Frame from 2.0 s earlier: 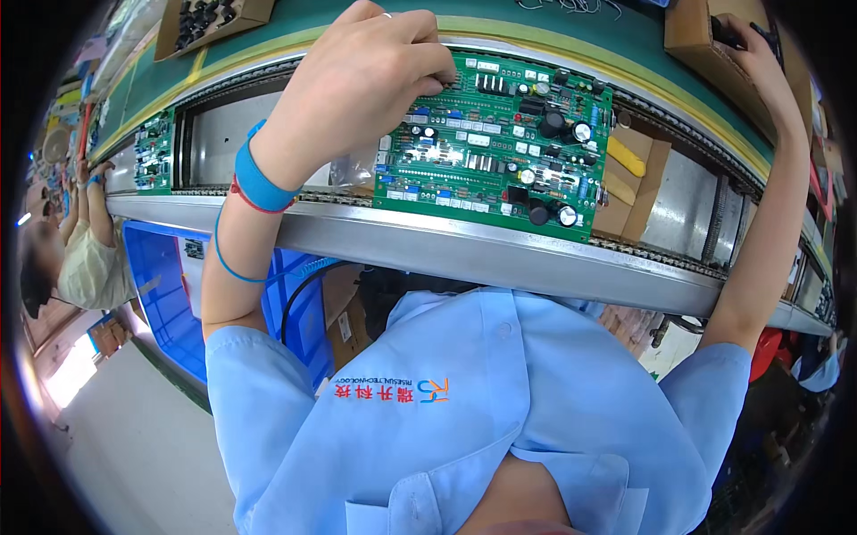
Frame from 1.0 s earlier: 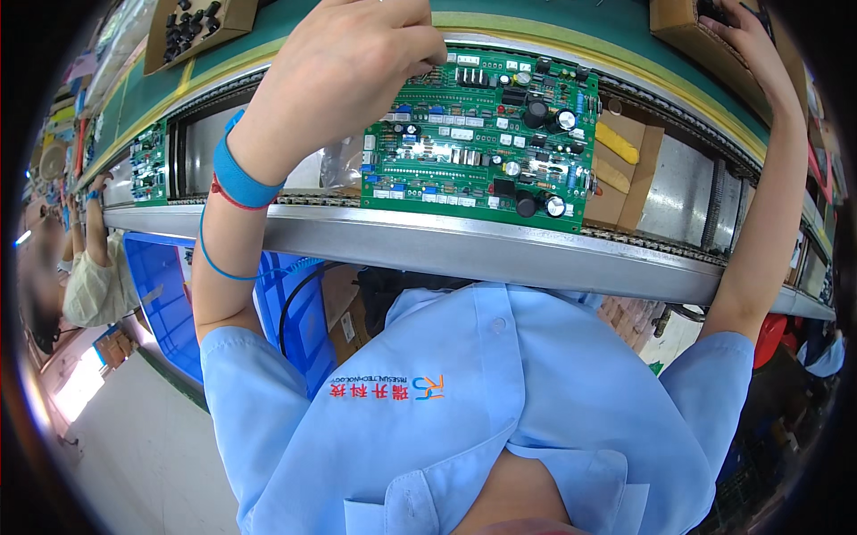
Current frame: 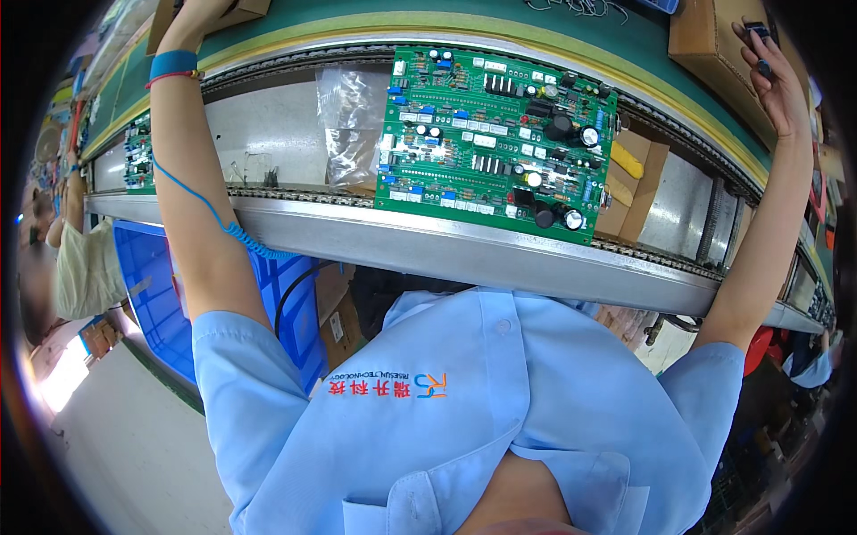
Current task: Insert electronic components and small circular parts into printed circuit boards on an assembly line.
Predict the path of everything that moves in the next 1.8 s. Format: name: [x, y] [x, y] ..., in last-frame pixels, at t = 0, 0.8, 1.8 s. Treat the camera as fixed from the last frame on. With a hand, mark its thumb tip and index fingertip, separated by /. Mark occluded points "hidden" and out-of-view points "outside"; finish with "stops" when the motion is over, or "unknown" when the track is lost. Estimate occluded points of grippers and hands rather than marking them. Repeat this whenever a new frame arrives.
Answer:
left hand: outside [383, 35]/[406, 14] [429, 79]/[445, 63]
right hand: [759, 41]/[739, 22] [723, 46]/[718, 27] [741, 63]/[744, 42]

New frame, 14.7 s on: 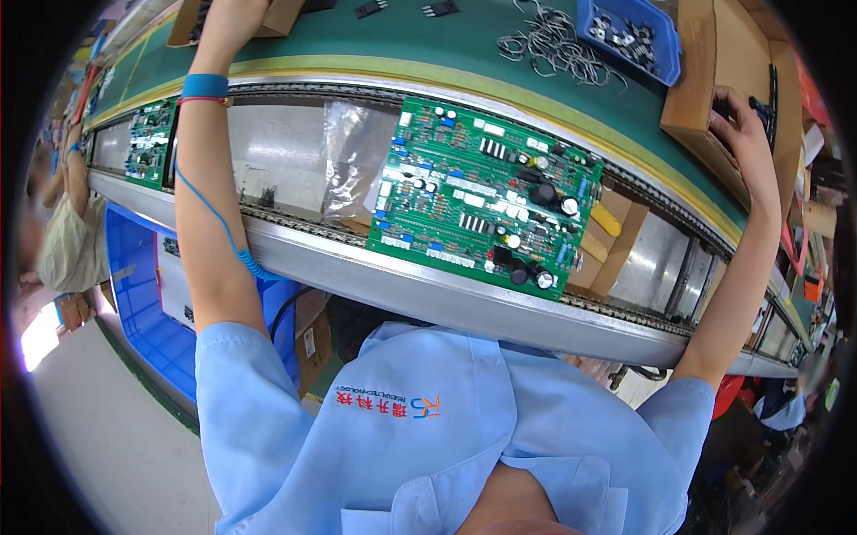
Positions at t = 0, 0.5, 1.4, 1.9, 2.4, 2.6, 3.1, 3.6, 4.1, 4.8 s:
small narrow circuit board: hidden hidden hidden hidden hidden hidden [194, 300] [209, 308] [141, 222] [593, 83]
small narrow circuit board: hidden hidden hidden hidden hidden hidden hidden hidden [169, 270] [567, 89]
black capacitors: [723, 110] [728, 93] [728, 106] [716, 103] [723, 90] [727, 90] [734, 91] [726, 91] hidden hidden
left hand: outside outside outside outside [152, 262]/[149, 259] [198, 303]/[195, 307] [204, 301]/[202, 309] [220, 319]/[207, 324] [163, 253]/[151, 233] [532, 108]/[545, 58]
right hand: [706, 110]/[702, 96] [722, 98]/[719, 80] [714, 102]/[708, 83] [712, 106]/[707, 86] [713, 88]/[707, 72] [716, 90]/[710, 74] [723, 92]/[718, 80] [716, 90]/[711, 77] [735, 97]/[735, 78] [636, 93]/[636, 65]

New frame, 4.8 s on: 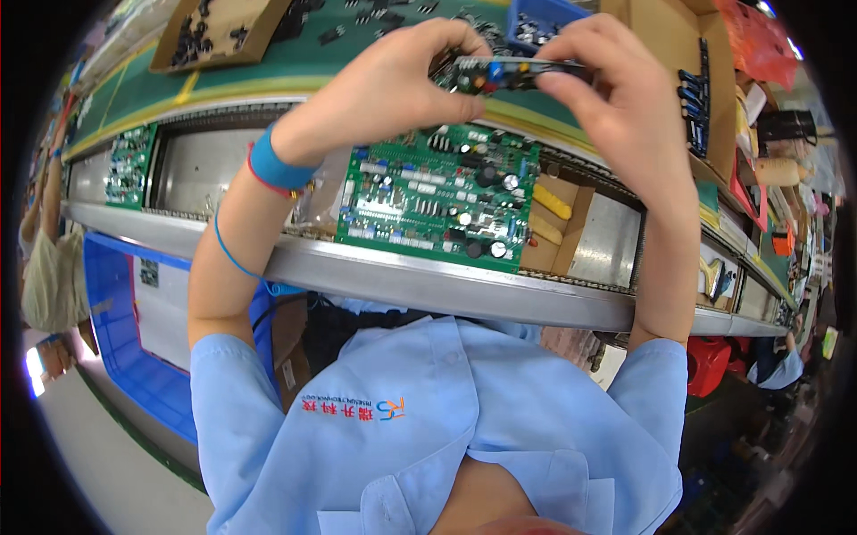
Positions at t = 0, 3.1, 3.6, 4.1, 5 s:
small narrow circuit board: [516, 72] [427, 149] stops
small narrow circuit board: [498, 83] [419, 206] [411, 215] stops
right hand: [555, 77]/[553, 54] [458, 216]/[451, 206] [452, 224]/[439, 216] [462, 240]/[460, 213] [336, 273]/[314, 237]

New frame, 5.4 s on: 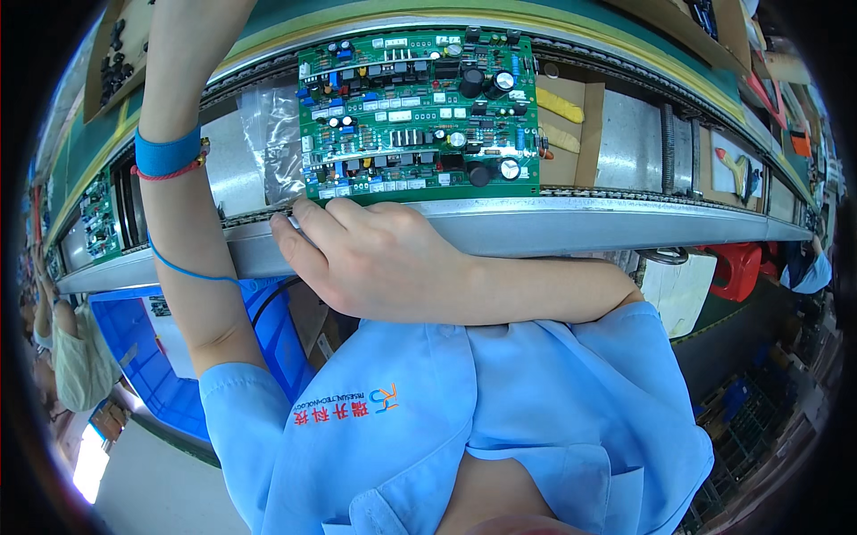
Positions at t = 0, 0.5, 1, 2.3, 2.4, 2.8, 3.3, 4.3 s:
large green circuit board: [420, 115] [420, 115] [470, 111] [742, 167] [746, 170] [753, 170] [758, 178] [745, 185]
large green circuit board: [99, 218] [99, 218] [99, 218] [99, 218] [99, 218] [212, 161] [281, 138] [423, 119]
small narrow circuit board: [380, 74] [380, 74] [442, 72] hidden hidden hidden hidden hidden
small narrow circuit board: [388, 163] [388, 163] [444, 158] hidden hidden hidden hidden hidden
left hand: outside outside outside [71, 160]/[72, 145] [94, 165]/[95, 156] [184, 174]/[175, 189] [263, 171]/[247, 182] [414, 168]/[385, 160]
right hand: [316, 253]/[298, 215] [325, 251]/[300, 215] [374, 247]/[355, 209] [722, 200]/[725, 190] [726, 201]/[730, 193] [738, 200]/[741, 192] [745, 202]/[748, 197] [756, 202]/[757, 188]

